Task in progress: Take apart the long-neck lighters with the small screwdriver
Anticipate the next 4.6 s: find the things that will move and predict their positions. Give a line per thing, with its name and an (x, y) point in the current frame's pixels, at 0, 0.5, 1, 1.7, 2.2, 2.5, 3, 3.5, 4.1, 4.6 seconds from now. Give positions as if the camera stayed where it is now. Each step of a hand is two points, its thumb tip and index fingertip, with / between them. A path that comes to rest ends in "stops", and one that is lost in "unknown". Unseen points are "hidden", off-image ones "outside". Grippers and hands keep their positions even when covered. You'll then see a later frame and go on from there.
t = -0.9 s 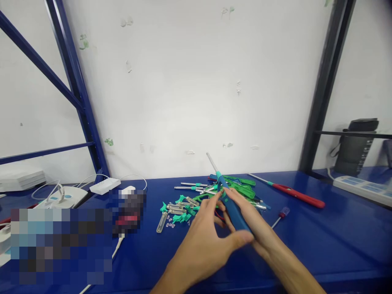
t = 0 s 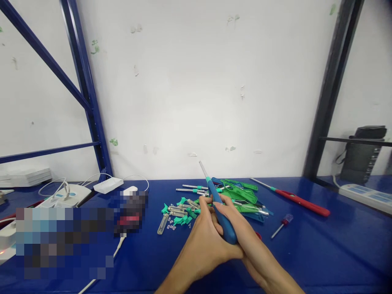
blue long-neck lighter: (217, 202) (217, 201) (218, 197) (209, 201) (197, 202) (198, 200) (201, 196) (198, 193) (194, 198) (197, 195)
left hand: (244, 253)/(220, 203) (242, 256)/(212, 197) (242, 248)/(220, 197) (201, 183)/(207, 183) (183, 174)/(184, 175) (186, 173)/(189, 173) (202, 186)/(203, 180) (202, 196)/(206, 182) (200, 202)/(202, 194) (202, 194)/(203, 185)
right hand: (212, 197)/(208, 197) (214, 195)/(208, 196) (214, 193)/(211, 192) (215, 201)/(206, 212) (207, 208)/(199, 213) (213, 199)/(207, 217) (208, 206)/(203, 225) (206, 217)/(197, 204) (206, 226)/(201, 224) (206, 214)/(201, 214)

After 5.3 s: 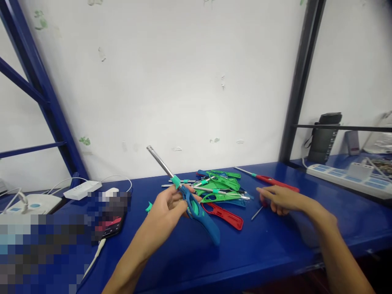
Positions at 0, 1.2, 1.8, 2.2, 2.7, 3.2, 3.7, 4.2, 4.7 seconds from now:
blue long-neck lighter: (189, 198) (167, 187) (164, 186) stops
small clear-handled screwdriver: (263, 206) (240, 185) (235, 189) (231, 198) (220, 202) (222, 199) (221, 197) (220, 199) (223, 200)
left hand: (195, 198)/(196, 191) (170, 176)/(162, 179) (168, 175)/(161, 178) (169, 175)/(160, 178) (169, 175)/(162, 179) (169, 175)/(160, 179) (170, 176)/(160, 181) (169, 177)/(162, 181) (166, 177)/(160, 181)
right hand: (253, 190)/(264, 204) (236, 182)/(242, 172) (239, 188)/(223, 186) (232, 201)/(233, 189) (224, 205)/(216, 200) (231, 202)/(223, 196) (237, 198)/(228, 191) (228, 197)/(227, 197) (227, 204)/(236, 214)

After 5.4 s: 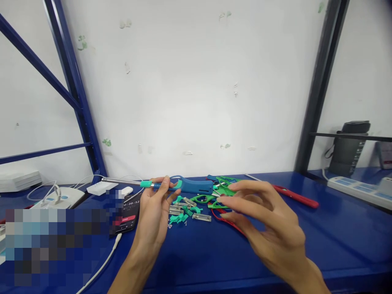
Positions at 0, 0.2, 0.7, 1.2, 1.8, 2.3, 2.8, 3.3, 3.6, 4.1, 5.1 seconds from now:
blue long-neck lighter: (168, 185) (165, 185) (152, 181) (153, 181) (157, 184) (158, 183) (158, 182) (157, 182) (158, 183) (159, 183) (162, 185)
small clear-handled screwdriver: (232, 198) (228, 198) (222, 187) (220, 188) (220, 190) (215, 194) (215, 194) (214, 193) (214, 192) (216, 192) (217, 198)
left hand: (169, 178)/(165, 181) (167, 177)/(162, 180) (160, 173)/(153, 178) (163, 173)/(156, 178) (168, 175)/(163, 179) (170, 175)/(165, 179) (169, 175)/(164, 179) (167, 176)/(162, 180) (169, 175)/(164, 180) (169, 176)/(163, 180) (174, 177)/(168, 181)
right hand: (233, 209)/(222, 204) (242, 206)/(226, 204) (239, 195)/(229, 188) (233, 194)/(225, 186) (224, 192)/(218, 188) (218, 192)/(216, 207) (218, 191)/(216, 210) (217, 192)/(214, 198) (218, 194)/(211, 191) (221, 192)/(216, 183) (219, 194)/(217, 208)

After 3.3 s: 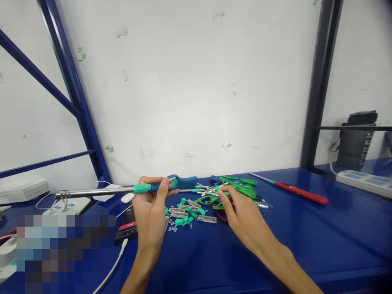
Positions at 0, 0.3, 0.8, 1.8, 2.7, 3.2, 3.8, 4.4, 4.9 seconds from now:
blue long-neck lighter: (159, 185) (161, 186) (161, 186) (165, 188) (165, 187) (170, 188) (171, 190) (173, 190) (176, 191)
small clear-handled screwdriver: (218, 194) (218, 192) (219, 192) (221, 198) (220, 202) (218, 199) stops
left hand: (169, 178)/(165, 182) (171, 178)/(166, 182) (171, 178)/(166, 183) (176, 179)/(171, 183) (177, 179)/(172, 184) (182, 181)/(178, 187) (183, 182)/(179, 187) (185, 183)/(180, 189) (187, 184)/(184, 189)
right hand: (221, 192)/(218, 198) (222, 194)/(215, 191) (225, 192)/(219, 183) (223, 194)/(222, 209) (218, 201)/(217, 207) (220, 197)/(223, 213) (219, 199)/(217, 208) (219, 197)/(217, 209) (219, 199)/(220, 208)

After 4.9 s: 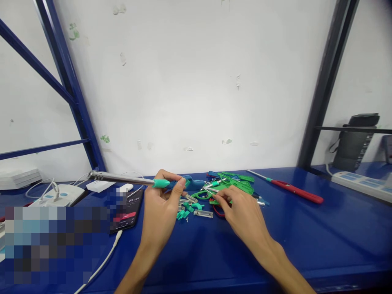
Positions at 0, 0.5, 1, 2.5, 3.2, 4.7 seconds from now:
blue long-neck lighter: (173, 184) (173, 185) (177, 187) (177, 191) (183, 195) (171, 184)
small clear-handled screwdriver: (217, 194) (215, 194) (215, 193) (212, 201) (215, 204) (223, 188)
left hand: (186, 177)/(182, 183) (187, 177)/(182, 184) (191, 180)/(186, 187) (192, 186)/(187, 186) (198, 189)/(191, 191) (188, 177)/(179, 178)

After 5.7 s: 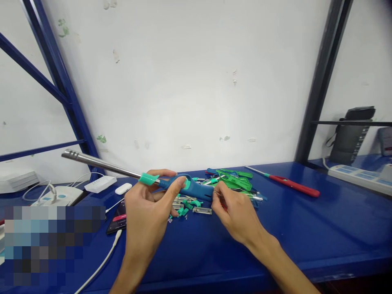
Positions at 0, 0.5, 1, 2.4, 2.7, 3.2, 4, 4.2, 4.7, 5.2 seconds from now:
blue long-neck lighter: (165, 184) (166, 183) (171, 174) (178, 170) (182, 182) (202, 201) (186, 176) (186, 173) (181, 174) (184, 171)
small clear-handled screwdriver: hidden hidden hidden (203, 201) (205, 207) (208, 201) (215, 191) (218, 190) (231, 193) (257, 189)
left hand: (187, 175)/(175, 176) (184, 175)/(178, 172) (200, 184)/(193, 177) (199, 179)/(187, 169) (202, 189)/(196, 180) (207, 189)/(208, 204) (188, 174)/(195, 180) (188, 173)/(194, 177) (192, 199)/(192, 181) (201, 200)/(196, 177)
right hand: (216, 196)/(217, 203) (211, 205)/(211, 211) (209, 210)/(207, 216) (203, 206)/(210, 219) (209, 216)/(213, 226) (218, 220)/(220, 239) (216, 190)/(208, 197) (218, 193)/(206, 191) (235, 180)/(226, 167) (227, 183)/(219, 192)

